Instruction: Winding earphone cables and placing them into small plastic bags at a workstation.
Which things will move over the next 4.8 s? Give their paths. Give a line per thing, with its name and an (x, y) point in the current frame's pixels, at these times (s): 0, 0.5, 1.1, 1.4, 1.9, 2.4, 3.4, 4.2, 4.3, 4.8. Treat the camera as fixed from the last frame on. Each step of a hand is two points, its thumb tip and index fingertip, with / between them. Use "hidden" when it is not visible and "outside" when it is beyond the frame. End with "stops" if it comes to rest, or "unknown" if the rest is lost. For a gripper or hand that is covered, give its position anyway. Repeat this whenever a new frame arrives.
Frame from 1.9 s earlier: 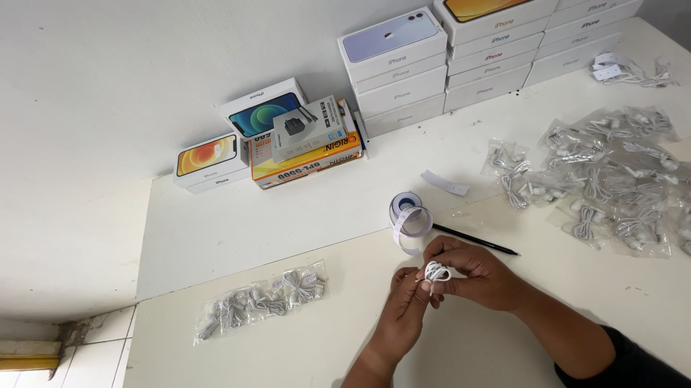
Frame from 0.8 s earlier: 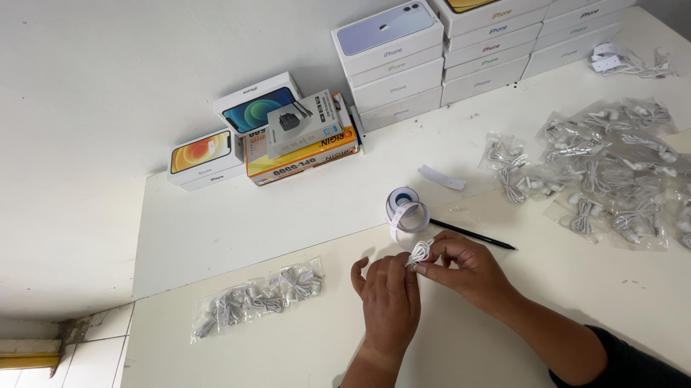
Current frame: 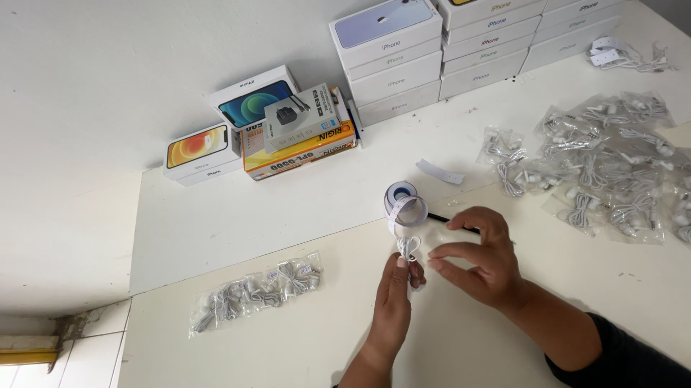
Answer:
white coiled earphones: (408, 250) (415, 250) (421, 258) (409, 251) (393, 258) (409, 272) (421, 278) (421, 278) (421, 278) (416, 274)
small clear plastic bag: (461, 202) (461, 202) (461, 202) (461, 202) (461, 202) (461, 202) (435, 240) stops
left hand: (398, 259)/(415, 279) (404, 263)/(421, 276) (415, 269)/(425, 291) (413, 262)/(424, 254) (389, 253)/(372, 237) (385, 260)/(385, 242) (405, 255)/(401, 247) (418, 266)/(393, 245) (416, 264)/(392, 244) (426, 280)/(400, 241)
right hand: (434, 258)/(434, 252) (423, 265)/(419, 258) (424, 266)/(432, 259) (426, 273)/(420, 233) (422, 264)/(411, 258) (432, 253)/(426, 246) (475, 220)/(469, 207) (441, 248)/(449, 216) (451, 234)/(458, 208) (455, 235)/(466, 204)

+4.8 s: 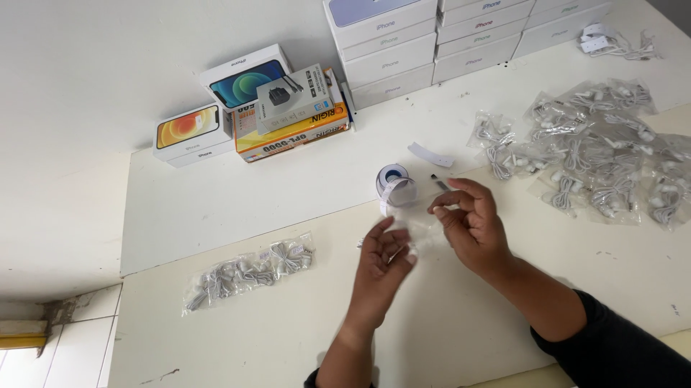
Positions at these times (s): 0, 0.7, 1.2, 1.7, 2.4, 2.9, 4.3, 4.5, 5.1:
white coiled earphones: (403, 252) (398, 249) (406, 244) (433, 237) (414, 240) (419, 238) (399, 251) (399, 246) (392, 235)
small clear plastic bag: (421, 219) (358, 226) (355, 232) (394, 251) (404, 266) (410, 268) (404, 253) (400, 247) (390, 238)
left hand: (413, 257)/(389, 220) (346, 234)/(324, 219) (359, 238)/(329, 218) (399, 254)/(379, 229) (412, 267)/(397, 236) (412, 262)/(401, 237) (408, 259)/(369, 216) (404, 255)/(361, 214) (392, 248)/(347, 213)
right hand: (441, 214)/(453, 184) (409, 254)/(409, 246) (422, 254)/(425, 249) (450, 213)/(451, 214) (422, 247)/(420, 215) (419, 250)/(424, 214) (406, 254)/(401, 248) (424, 238)/(420, 219) (419, 234)/(417, 221)

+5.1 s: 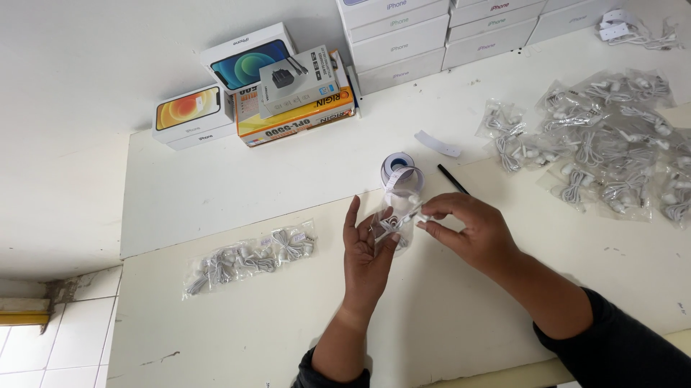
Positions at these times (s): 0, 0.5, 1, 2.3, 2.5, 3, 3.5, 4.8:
white coiled earphones: (397, 224) (404, 236) (400, 232) (403, 240) (405, 246) (409, 245) (418, 241) (418, 231)
small clear plastic bag: (395, 227) (405, 236) (403, 230) (404, 237) (406, 242) (408, 240) (418, 237) (417, 229)
left hand: (397, 237)/(352, 200) (414, 249)/(374, 203) (399, 239)/(357, 198) (413, 247)/(374, 203) (417, 250)/(382, 204) (409, 243)/(374, 202) (410, 243)/(382, 205) (408, 234)/(406, 227)
right hand: (425, 224)/(423, 210) (418, 225)/(423, 222) (422, 233)/(420, 193) (420, 240)/(412, 234) (421, 247)/(410, 227) (424, 233)/(422, 229) (412, 245)/(422, 227) (430, 216)/(424, 210)

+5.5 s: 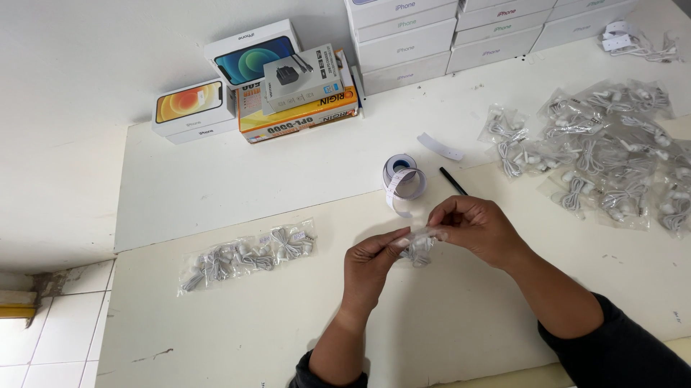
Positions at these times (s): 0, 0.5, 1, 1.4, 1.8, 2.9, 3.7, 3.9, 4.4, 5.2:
white coiled earphones: (418, 248) (415, 247) (422, 246) (418, 243) (418, 247) (428, 229) (418, 234) (410, 234) (410, 245) (400, 244)
small clear plastic bag: (418, 245) (415, 243) (422, 242) (418, 241) (419, 246) (427, 229) (418, 234) (410, 232) (409, 244) (397, 238)
left hand: (407, 239)/(405, 228) (402, 234)/(403, 225) (403, 237)/(406, 225) (397, 236)/(399, 221) (391, 239)/(397, 221) (407, 242)/(372, 204) (414, 242)/(406, 213) (397, 232)/(399, 231) (392, 240)/(380, 216) (396, 257)/(400, 238)
right hand: (434, 235)/(432, 222) (430, 231)/(426, 200) (434, 224)/(435, 202) (433, 231)/(429, 214) (441, 232)/(437, 226) (444, 202)/(442, 218) (434, 217)/(433, 220) (428, 221)/(426, 220) (426, 222)/(421, 204) (421, 237)/(418, 226)

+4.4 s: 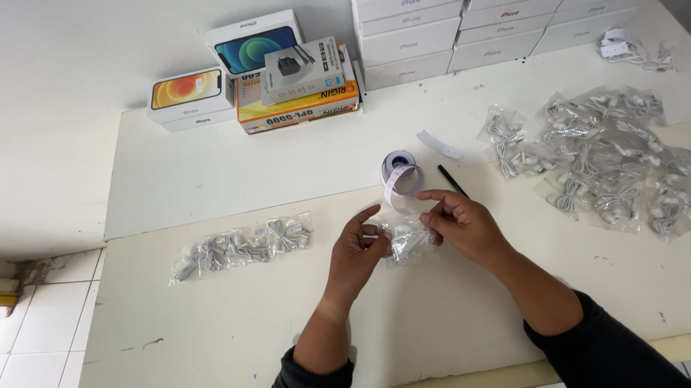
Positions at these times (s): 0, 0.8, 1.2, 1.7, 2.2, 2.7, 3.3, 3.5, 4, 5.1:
white coiled earphones: (407, 240) (396, 239) (384, 235) (365, 228) (359, 230) stops
small clear plastic bag: (406, 239) (394, 234) (367, 217) (367, 228) (361, 230) stops
black pen: (455, 183) (455, 183) (463, 205) (424, 209) (470, 239) (499, 238) (480, 197) (477, 204) stops
left hand: (390, 235)/(378, 211) (392, 252)/(396, 233) (377, 235)/(386, 213) (375, 224)/(364, 208) (407, 233)/(387, 206) (448, 234)/(442, 208) (442, 234)/(414, 190) stops
right hand: (424, 218)/(419, 200) (417, 233)/(415, 222) (464, 212)/(477, 210) (402, 226)/(405, 206) (443, 239)/(451, 238) (480, 252)/(479, 243) (436, 207)/(445, 202) (435, 205)/(453, 218) (434, 205)/(450, 220) (442, 204)/(456, 219)

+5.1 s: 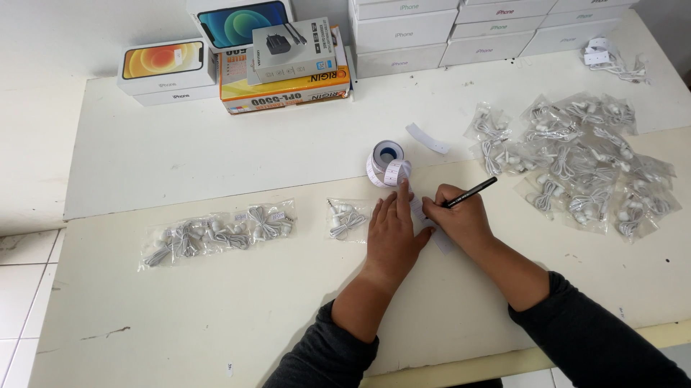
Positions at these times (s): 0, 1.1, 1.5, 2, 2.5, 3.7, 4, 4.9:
black pen: (461, 198) (466, 194) (467, 195) (467, 194) (465, 166) (455, 178) stops
left hand: (429, 228)/(402, 181) (429, 228)/(403, 181) (429, 229)/(404, 182) (428, 228)/(403, 181) (428, 229)/(414, 182) (418, 218)/(382, 180) (416, 217)/(396, 179) (412, 206)/(409, 188)
right hand: (429, 198)/(441, 213) (433, 196)/(443, 211) (434, 197)/(447, 212) (432, 194)/(445, 209) (441, 191)/(461, 172) (434, 196)/(440, 189) (430, 206)/(431, 204) (438, 205)/(440, 208)

